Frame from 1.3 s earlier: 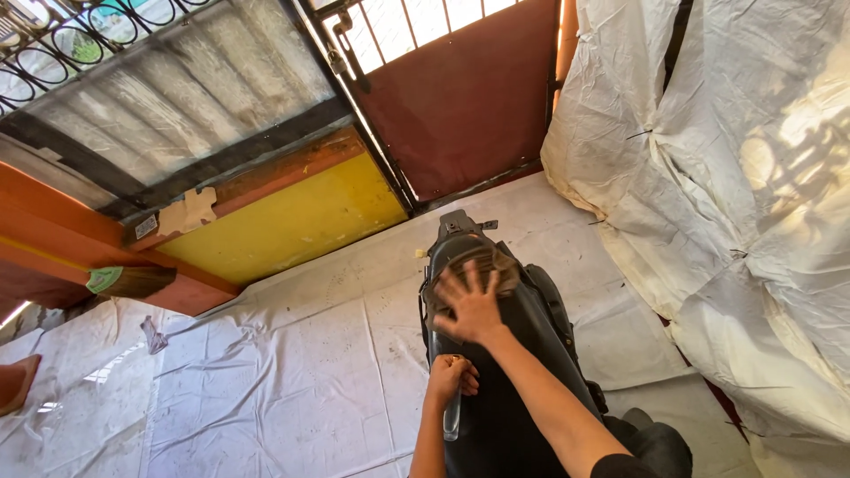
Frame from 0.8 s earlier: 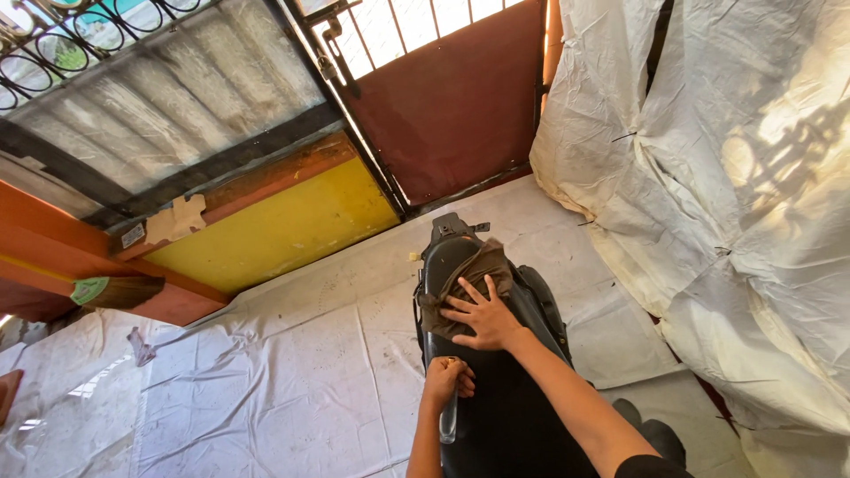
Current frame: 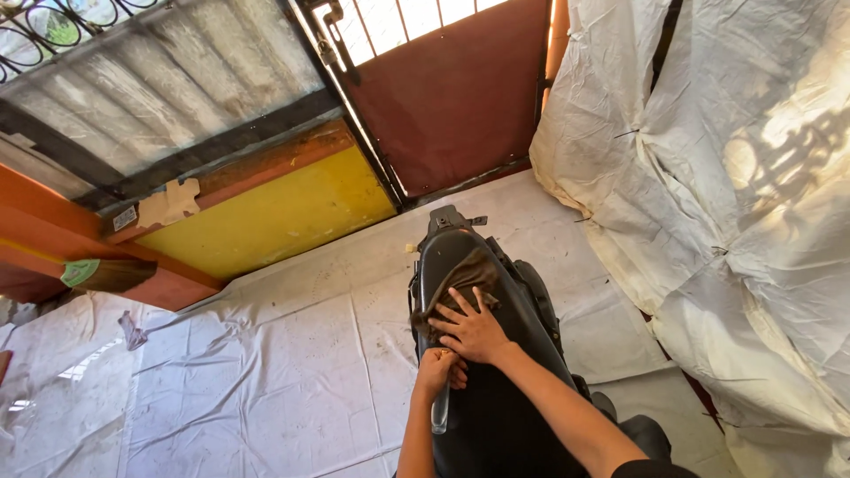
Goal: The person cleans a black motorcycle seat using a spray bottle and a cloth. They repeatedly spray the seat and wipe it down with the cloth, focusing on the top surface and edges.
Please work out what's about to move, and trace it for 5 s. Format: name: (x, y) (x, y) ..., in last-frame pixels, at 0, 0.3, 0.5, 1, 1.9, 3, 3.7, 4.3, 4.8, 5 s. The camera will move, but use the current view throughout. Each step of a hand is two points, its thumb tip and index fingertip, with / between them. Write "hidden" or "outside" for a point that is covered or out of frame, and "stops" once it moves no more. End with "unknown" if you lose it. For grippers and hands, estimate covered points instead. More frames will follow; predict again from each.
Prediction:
right hand: (440, 340)/(430, 319) (454, 318)/(457, 287) (460, 323)/(455, 295) (470, 309)/(468, 274) (443, 331)/(438, 310) (441, 307)/(451, 274) (448, 308)/(447, 283) (433, 322)/(431, 298) (438, 341)/(424, 322) (447, 295)/(442, 269)

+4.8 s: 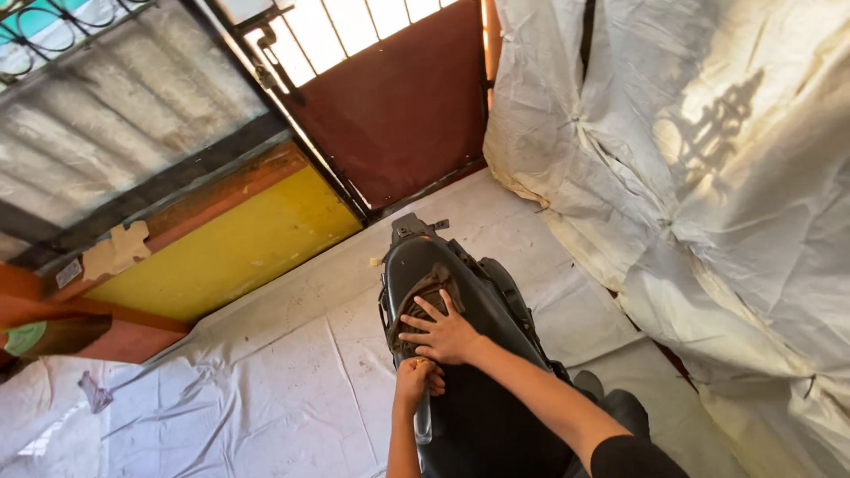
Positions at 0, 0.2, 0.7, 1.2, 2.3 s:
left hand: (430, 361)/(439, 371) (430, 363)/(438, 372) (431, 365)/(439, 372) (427, 362)/(435, 370) (459, 394)/(456, 395)
right hand: (416, 351)/(401, 333) (421, 303)/(414, 278) (411, 324)/(399, 297) (414, 346)/(408, 322) (439, 317)/(434, 290)

